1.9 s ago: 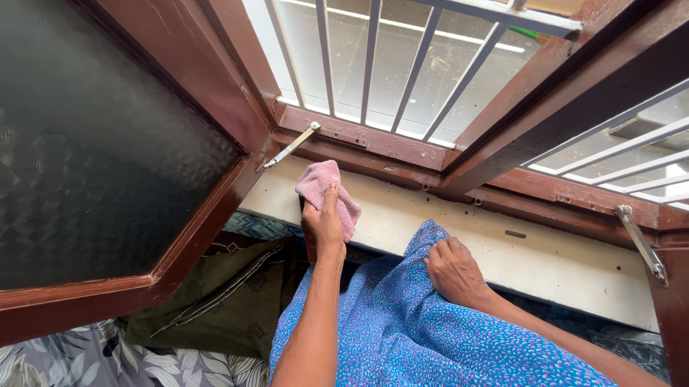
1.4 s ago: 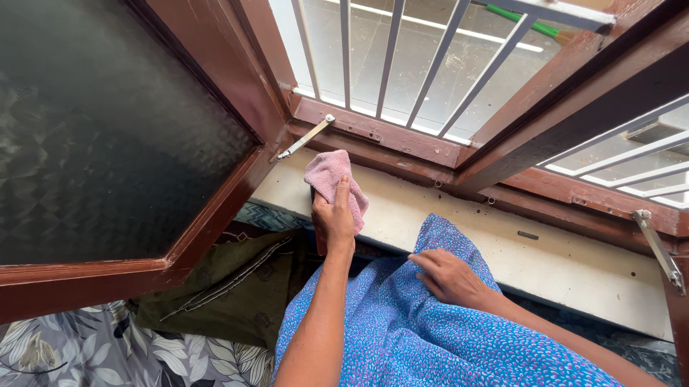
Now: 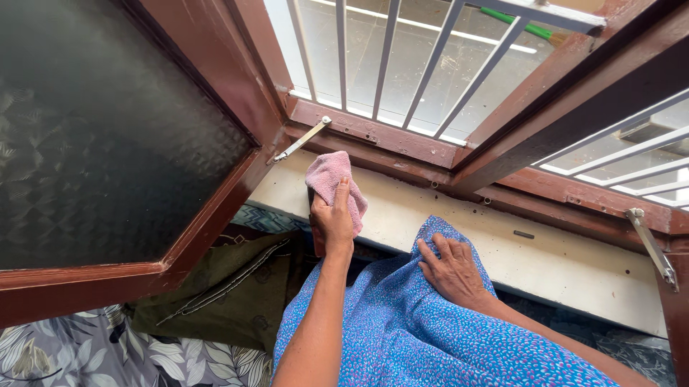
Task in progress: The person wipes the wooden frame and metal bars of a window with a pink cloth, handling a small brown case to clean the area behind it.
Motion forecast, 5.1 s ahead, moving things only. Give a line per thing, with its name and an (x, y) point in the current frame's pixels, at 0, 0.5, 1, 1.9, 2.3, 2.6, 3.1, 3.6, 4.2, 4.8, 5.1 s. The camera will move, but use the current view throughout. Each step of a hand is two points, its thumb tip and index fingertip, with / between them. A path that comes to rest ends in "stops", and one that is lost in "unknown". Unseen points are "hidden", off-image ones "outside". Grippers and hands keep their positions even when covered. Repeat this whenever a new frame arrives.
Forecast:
pink cloth: (335, 186) (356, 145) (381, 140) (333, 127) (353, 135) (398, 183) (346, 205) (411, 216) (517, 200) (607, 221) (575, 213)
left hand: (344, 180)/(342, 172) (361, 142)/(361, 136) (389, 130)/(387, 124) (323, 111)/(330, 102) (345, 121)/(348, 115) (392, 171)/(396, 164) (328, 188)/(336, 182) (394, 202)/(386, 195) (380, 245)/(368, 197) (368, 230)/(367, 197) (370, 243)/(365, 199)
right hand: (421, 267)/(420, 242) (425, 271)/(408, 249) (425, 271)/(407, 251) (423, 273)/(405, 251) (423, 271)/(404, 250) (419, 268)/(408, 251) (397, 217)/(403, 185) (407, 212)/(407, 183) (533, 185)/(515, 181) (627, 207)/(615, 194) (595, 200)/(582, 191)

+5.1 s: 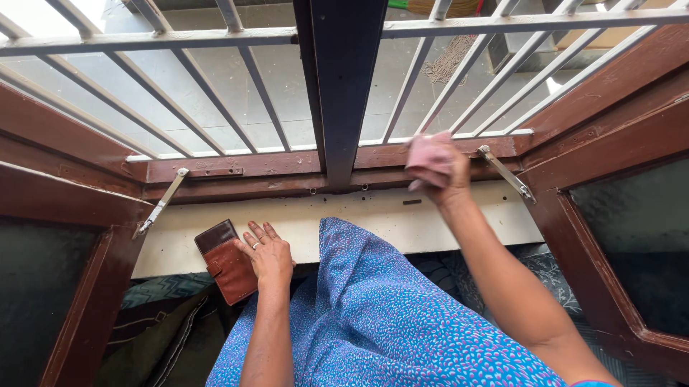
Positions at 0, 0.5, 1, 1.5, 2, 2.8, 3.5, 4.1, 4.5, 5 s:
pink cloth: (431, 160) (485, 149) (450, 153) (454, 161) (439, 169) (398, 184) (362, 181) (362, 153) (368, 176) (297, 198)
left hand: (287, 260)/(263, 222) (287, 261)/(263, 223) (283, 255)/(262, 221) (290, 263)/(263, 224) (289, 261)/(262, 222) (276, 250)/(259, 223) (283, 260)/(259, 224) (285, 258)/(258, 220) (273, 249)/(257, 221) (271, 244)/(257, 222)
right hand: (438, 142)/(429, 138) (494, 134)/(491, 125) (457, 143)/(478, 124) (450, 153)/(472, 129) (432, 162)/(457, 130) (399, 201)/(412, 150) (363, 181)/(366, 125) (362, 155)/(356, 133) (375, 196)/(364, 161) (312, 221)/(295, 191)

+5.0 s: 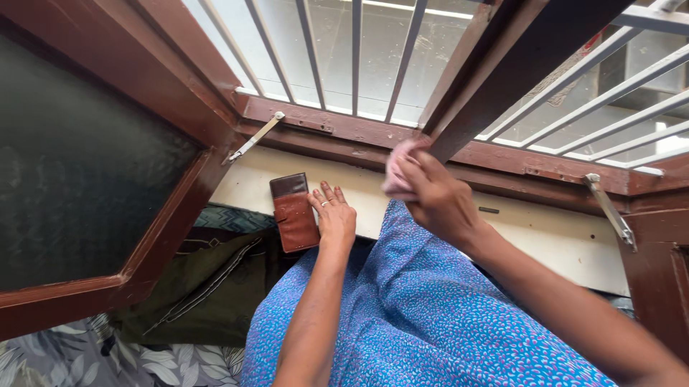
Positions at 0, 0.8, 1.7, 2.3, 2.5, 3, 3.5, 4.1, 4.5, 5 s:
pink cloth: (403, 170) (351, 136) (373, 159) (335, 130) (336, 109) (309, 117) (279, 125) (256, 103) (290, 131) (411, 167)
left hand: (340, 210)/(333, 186) (344, 209)/(337, 184) (353, 229)/(337, 191) (345, 121)/(329, 105) (351, 131)/(343, 98) (318, 109)/(307, 89) (277, 116)/(271, 99) (256, 94)/(244, 79) (286, 111)/(276, 108) (408, 140)/(407, 131)
right hand: (408, 197)/(404, 162) (363, 135)/(346, 111) (385, 174)/(387, 152) (370, 253)/(368, 222) (379, 257)/(367, 233) stops

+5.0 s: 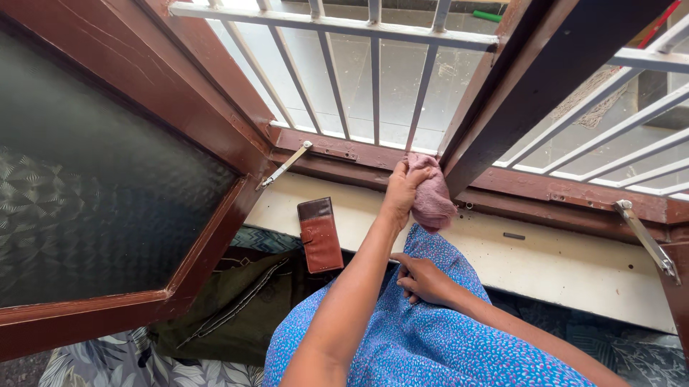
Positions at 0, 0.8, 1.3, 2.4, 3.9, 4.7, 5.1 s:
pink cloth: (430, 192) (370, 165) (411, 180) (454, 224) (572, 211) (633, 225) (611, 232)
left hand: (427, 167)/(426, 158) (361, 175)/(367, 157) (414, 195)/(425, 181) (446, 204)/(450, 217) (401, 197)/(399, 154) stops
right hand: (401, 282)/(389, 256) (401, 281)/(389, 257) (402, 282)/(391, 258) (446, 234)/(459, 198) (554, 214)/(565, 201) (647, 214)/(664, 209) (621, 217)/(637, 213)

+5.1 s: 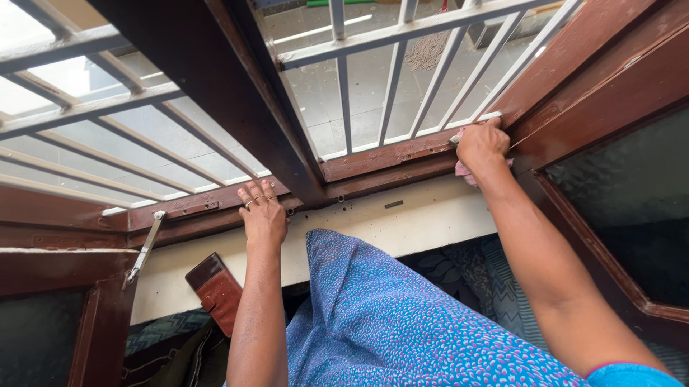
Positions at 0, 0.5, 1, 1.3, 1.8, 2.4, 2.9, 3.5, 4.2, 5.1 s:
pink cloth: (469, 159) (478, 164) (487, 163) (433, 163) (397, 180) (450, 177) (356, 199) (452, 197) (446, 204) (350, 211)
left hand: (287, 218)/(262, 182) (279, 214)/(261, 183) (283, 218)/(261, 183) (287, 223)/(259, 185) (289, 222)/(261, 183) (288, 223)/(260, 184) (289, 221)/(261, 182) (282, 220)/(260, 184) (284, 221)/(262, 185) (271, 213)/(259, 185)
right hand: (469, 144)/(479, 135) (472, 146)/(466, 135) (470, 141)/(489, 151) (434, 155)/(435, 141) (394, 178)/(389, 160) (456, 193)/(454, 164) (365, 217)/(350, 189) (451, 192)/(475, 153) (441, 196)/(460, 152) (354, 205)/(342, 169)

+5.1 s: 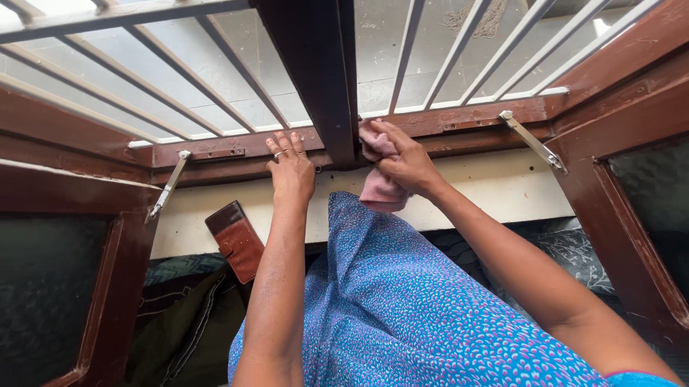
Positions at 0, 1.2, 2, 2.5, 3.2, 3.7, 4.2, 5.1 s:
pink cloth: (382, 172) (419, 139) (396, 81) (400, 143) (424, 123) (440, 140) (462, 110) (548, 56)
left hand: (299, 164)/(290, 133) (298, 166)/(289, 132) (300, 169)/(291, 135) (300, 168)/(291, 135) (310, 175)/(292, 135) (245, 62)/(227, 52) (227, 39)/(251, 55) (225, 37)/(246, 57)
right hand: (388, 165)/(380, 126) (422, 152)/(418, 112) (392, 50)/(399, 36) (393, 122)/(402, 108) (416, 95)/(423, 88) (440, 113)/(453, 99) (464, 70)/(484, 66) (564, 4)/outside

